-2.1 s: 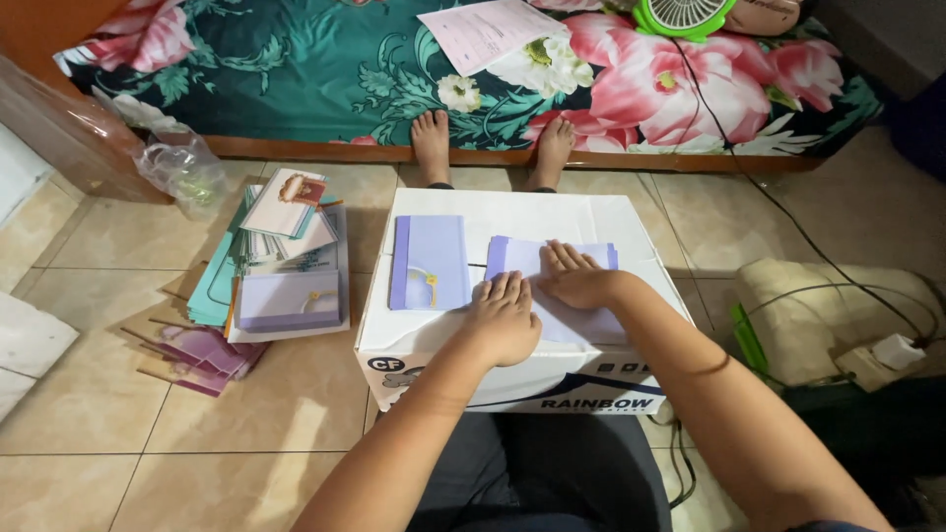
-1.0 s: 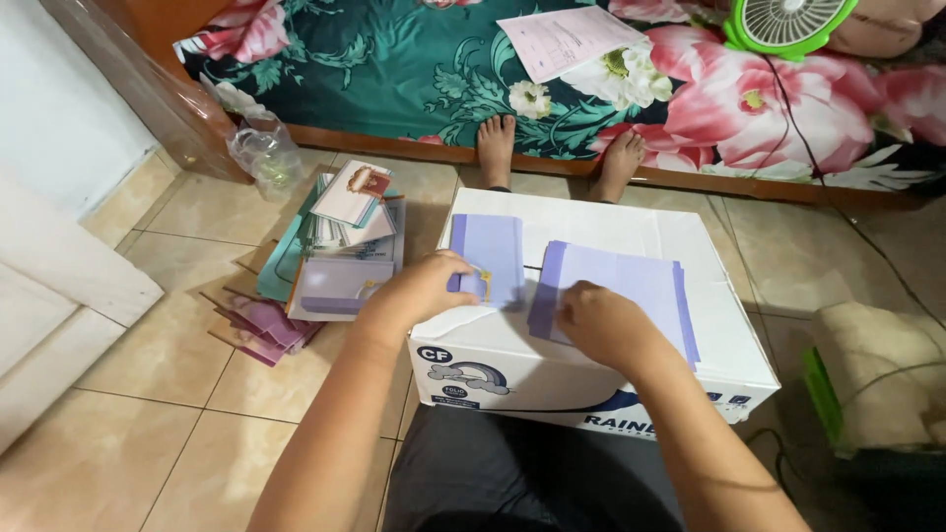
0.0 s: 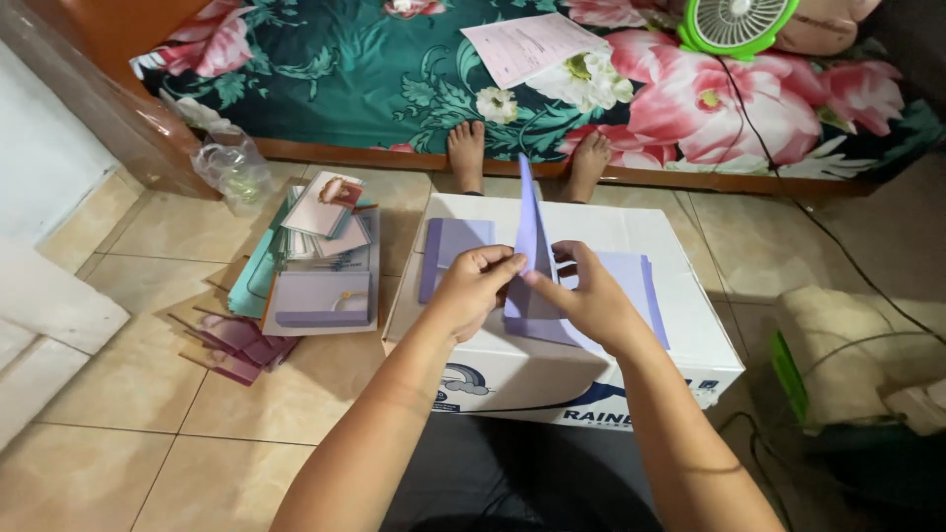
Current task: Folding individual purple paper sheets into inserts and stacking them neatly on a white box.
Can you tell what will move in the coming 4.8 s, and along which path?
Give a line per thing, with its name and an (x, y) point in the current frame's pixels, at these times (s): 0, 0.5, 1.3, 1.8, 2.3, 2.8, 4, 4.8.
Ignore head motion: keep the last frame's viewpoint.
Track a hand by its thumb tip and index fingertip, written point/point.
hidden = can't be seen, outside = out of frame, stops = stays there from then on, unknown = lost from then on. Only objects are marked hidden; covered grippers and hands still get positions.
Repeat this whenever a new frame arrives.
purple folded paper card: (531, 229) (581, 251) (583, 299) (582, 292) (577, 298) (580, 296) (588, 294) (588, 294)
purple folded paper card: (461, 251) (461, 251) (461, 251) (461, 251) (461, 251) (461, 251) (489, 240) (488, 239)
left hand: (529, 257)/(530, 269) (520, 263)/(506, 286) (547, 305)/(549, 275) (572, 337)/(564, 310) (568, 333)/(556, 311) (554, 335)/(557, 311) (495, 254)/(448, 230) (493, 252)/(446, 233)
right hand: (526, 274)/(553, 251) (636, 277)/(646, 264) (639, 315)/(652, 282) (588, 343)/(593, 312) (567, 291)/(581, 263) (573, 343)/(568, 335) (574, 333)/(579, 322) (577, 339)/(582, 335)

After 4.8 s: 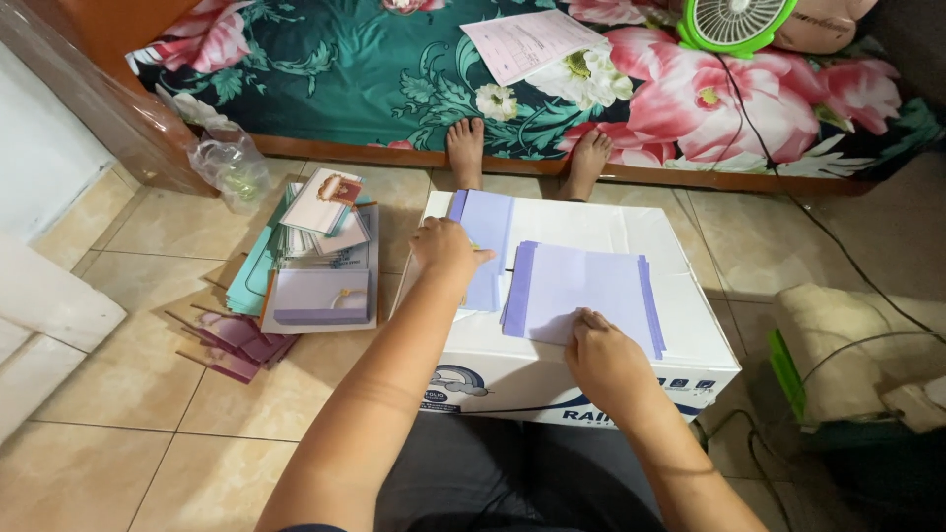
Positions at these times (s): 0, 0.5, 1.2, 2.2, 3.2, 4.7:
purple folded paper card: (483, 239) (486, 219) (588, 293) (595, 318) (572, 306) (605, 307)
left hand: (490, 251)/(442, 232) (474, 221)/(464, 225) (592, 294)/(585, 299) (548, 320)/(556, 286) (569, 337)/(561, 319) (469, 278)/(431, 267)
right hand: (573, 342)/(578, 337) (569, 343)/(576, 339) (589, 290)/(610, 303) (667, 349)/(648, 326) (566, 289)/(581, 261) (569, 321)/(577, 322)

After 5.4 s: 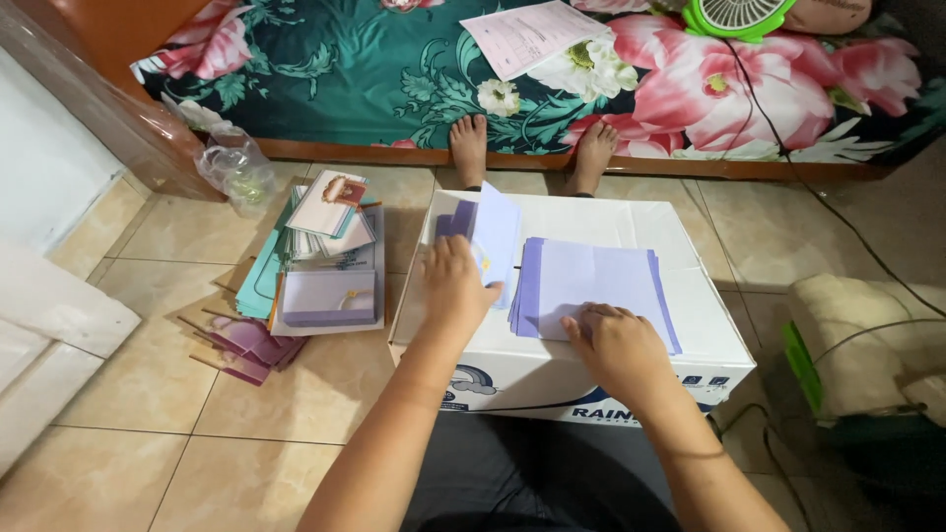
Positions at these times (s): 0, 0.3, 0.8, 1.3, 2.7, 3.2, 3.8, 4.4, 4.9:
white cardboard box: (568, 303) (568, 303) (568, 303) (568, 303) (554, 289) (558, 204) (528, 294) (537, 288) (537, 288)
purple folded paper card: (494, 239) (548, 268) (589, 281) (576, 292) (569, 267) (569, 267) (569, 267) (569, 267) hidden
left hand: (496, 284)/(457, 241) (562, 312)/(564, 300) (608, 365)/(609, 329) (582, 380)/(583, 343) (419, 291)/(427, 308) (423, 218)/(420, 185) (441, 309)/(415, 291) (541, 326)/(523, 304) (562, 344)/(529, 301)
right hand: (562, 320)/(581, 326) (580, 283)/(593, 319) (650, 302)/(660, 271) (615, 336)/(600, 320) (683, 368)/(681, 312) (666, 302)/(674, 240) (620, 360)/(608, 328) (607, 340)/(610, 315) (608, 328)/(622, 305)

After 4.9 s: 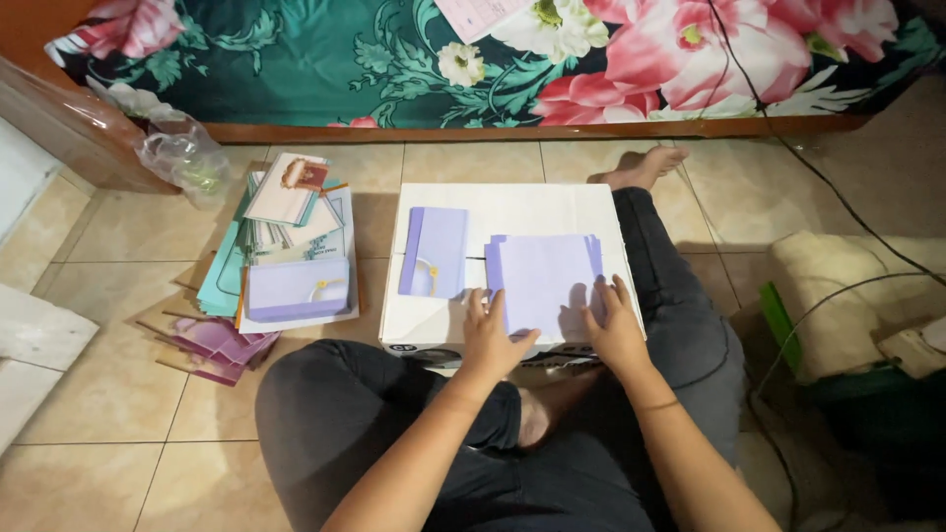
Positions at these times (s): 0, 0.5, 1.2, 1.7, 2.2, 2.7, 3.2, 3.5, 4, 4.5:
stack of open purple sheets: (545, 285) (551, 279) (549, 281) (559, 273) (571, 265) (565, 264) (552, 282) stops
left hand: (537, 332)/(501, 289) (521, 308)/(502, 282) (515, 287)/(490, 276) (518, 268)/(512, 260) (529, 276)/(505, 244) (533, 265)/(509, 236) (519, 515)/(523, 516) (533, 454)/(523, 450) (454, 286)/(412, 273) (454, 286)/(409, 271)
right hand: (582, 311)/(595, 285) (590, 305)/(602, 279) (583, 309)/(599, 285) (582, 307)/(603, 280) (599, 284)/(611, 254) (590, 282)/(601, 258) (590, 296)/(598, 284) (588, 300)/(606, 272) (541, 311)/(542, 291) (544, 313)/(548, 290)

